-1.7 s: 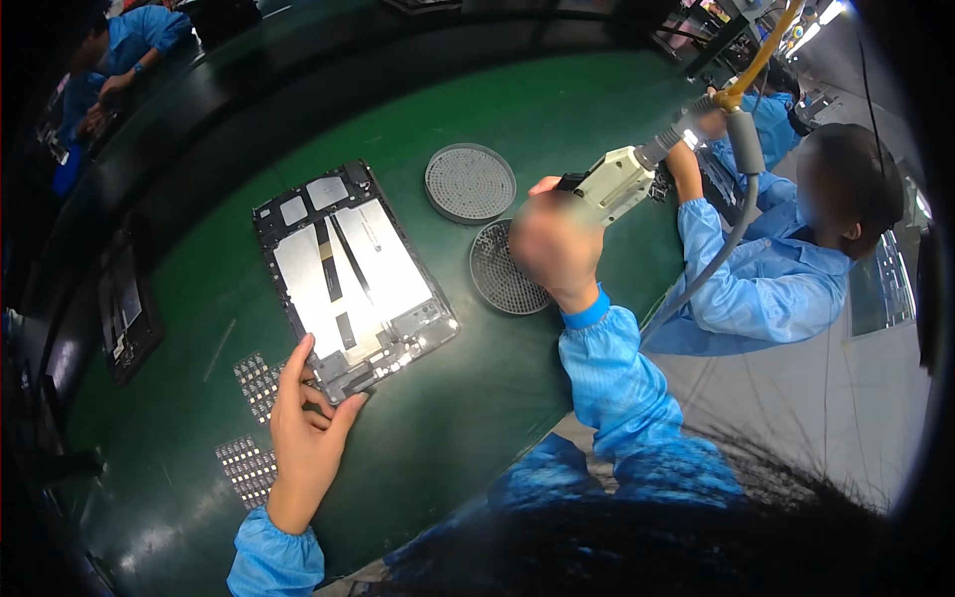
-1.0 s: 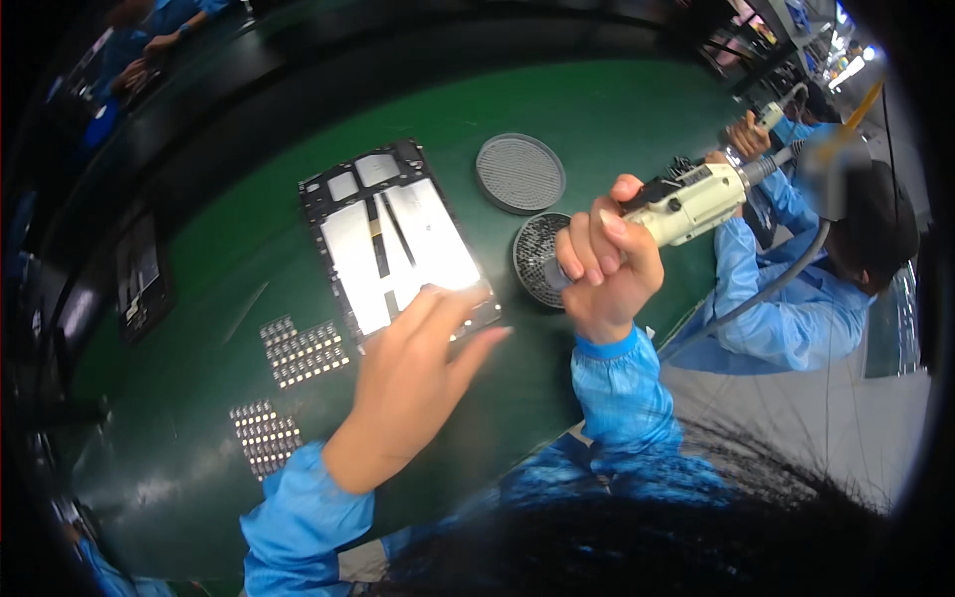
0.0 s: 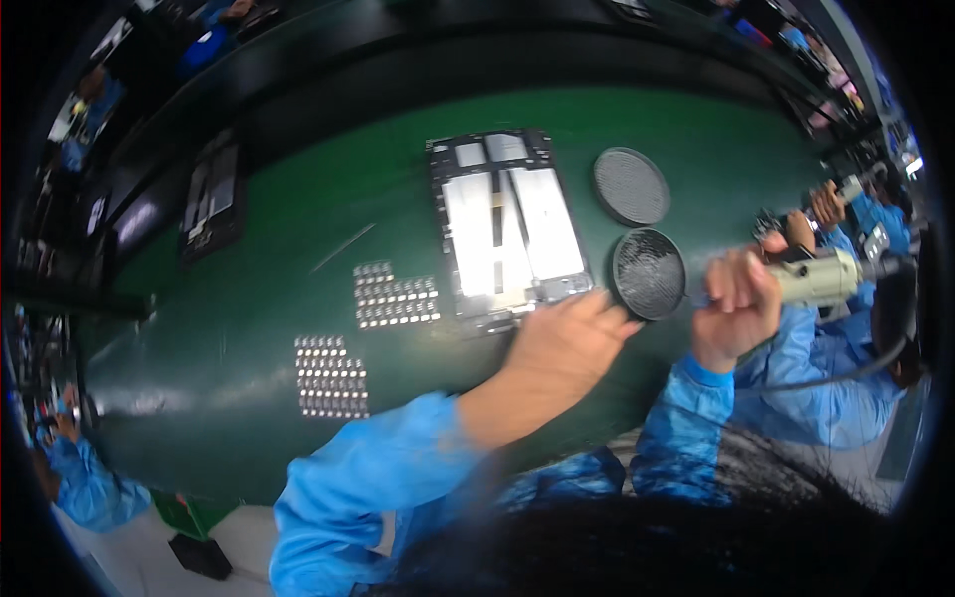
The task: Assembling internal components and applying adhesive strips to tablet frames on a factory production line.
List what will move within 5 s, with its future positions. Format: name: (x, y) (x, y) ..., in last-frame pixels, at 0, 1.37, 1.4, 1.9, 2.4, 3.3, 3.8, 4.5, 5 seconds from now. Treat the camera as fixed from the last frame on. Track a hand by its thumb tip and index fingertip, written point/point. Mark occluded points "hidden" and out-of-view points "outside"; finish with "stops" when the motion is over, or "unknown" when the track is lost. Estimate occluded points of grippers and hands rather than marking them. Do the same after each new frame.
cream electric screwdriver: (806, 279) hidden hidden (763, 280) (768, 287) (768, 278) (747, 269) (764, 249) (592, 192)
panel of small circuit boards: (394, 297) (382, 317) (383, 319) (380, 316) (348, 309) stops
tiny circuit board piece: hidden hidden hidden hidden (459, 274) (455, 288) (453, 292) (475, 289) (483, 296)
left hand: (625, 330)/(610, 326) (392, 290)/(385, 272) (389, 291)/(383, 272) (376, 292)/(366, 273) (454, 285)/(460, 270) (451, 286)/(433, 267) (448, 289)/(433, 267) (471, 289)/(452, 262) (473, 297)/(446, 272)
right hand: (756, 262)/(768, 238) (724, 255)/(711, 246) (718, 252)/(707, 239) (709, 264)/(719, 242) (713, 266)/(721, 241) (711, 266)/(718, 240) (674, 268)/(681, 247) (705, 246)/(710, 218) (484, 216)/(490, 176)

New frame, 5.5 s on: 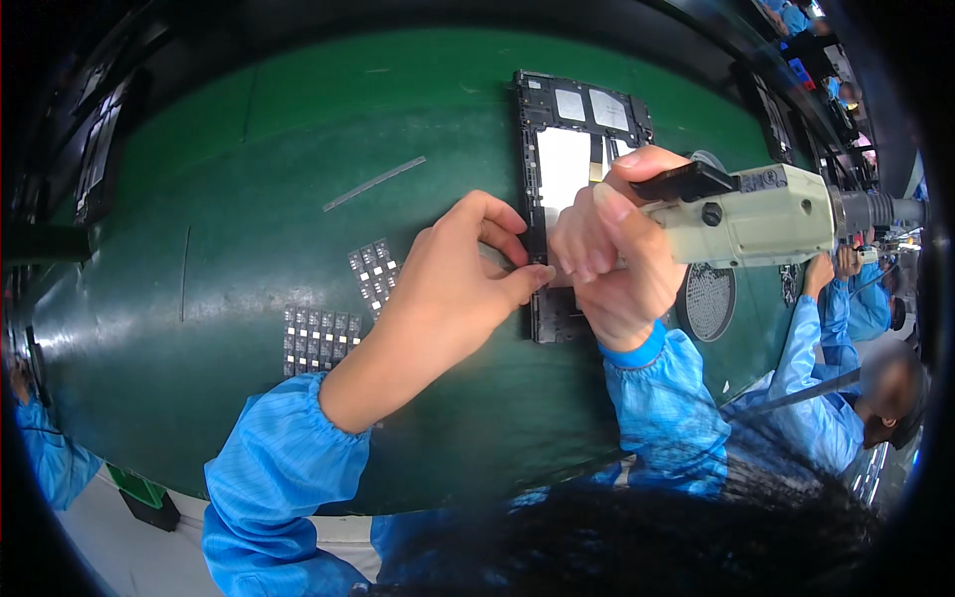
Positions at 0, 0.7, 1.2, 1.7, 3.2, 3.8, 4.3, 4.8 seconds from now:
cream electric screwdriver: (734, 218) (711, 208) (664, 187) (806, 351) (771, 292) (763, 270) (762, 277) (728, 251)
tiny circuit board piece: (549, 273) hidden hidden (515, 267) (553, 252) (570, 258) (569, 262) hidden
left hand: (540, 272)/(512, 236) (535, 264)/(511, 226) (527, 265)/(513, 220) (517, 266)/(497, 229) (546, 249)/(526, 224) (556, 258)/(534, 231) (557, 262)/(534, 236) (549, 244)/(528, 222)
right hand: (611, 194)/(621, 150) (554, 200)/(581, 176) (550, 202)/(571, 166) (757, 310)/(777, 298) (665, 270)/(689, 237) (636, 229)/(663, 196) (634, 236)/(660, 207) (577, 226)/(618, 207)

